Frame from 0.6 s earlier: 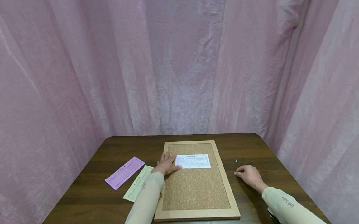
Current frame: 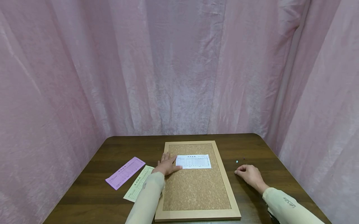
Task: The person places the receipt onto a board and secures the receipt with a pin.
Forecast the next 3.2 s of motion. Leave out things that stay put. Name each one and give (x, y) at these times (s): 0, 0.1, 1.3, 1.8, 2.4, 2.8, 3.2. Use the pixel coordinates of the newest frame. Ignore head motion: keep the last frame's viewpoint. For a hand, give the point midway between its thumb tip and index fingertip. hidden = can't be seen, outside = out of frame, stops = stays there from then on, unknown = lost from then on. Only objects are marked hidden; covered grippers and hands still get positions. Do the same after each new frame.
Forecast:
small white thumbtack: (235, 172) (235, 172) (219, 154) (213, 152) (206, 151) (201, 150) (198, 150)
right hand: (234, 171) (234, 171) (218, 153) (210, 153) (204, 151) (199, 150) (196, 150)

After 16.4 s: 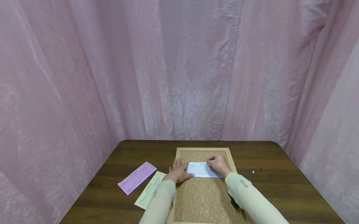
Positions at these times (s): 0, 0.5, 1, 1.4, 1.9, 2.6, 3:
right hand: (205, 162) (206, 161) (205, 164) (205, 167) (205, 167) (208, 169) (210, 168)

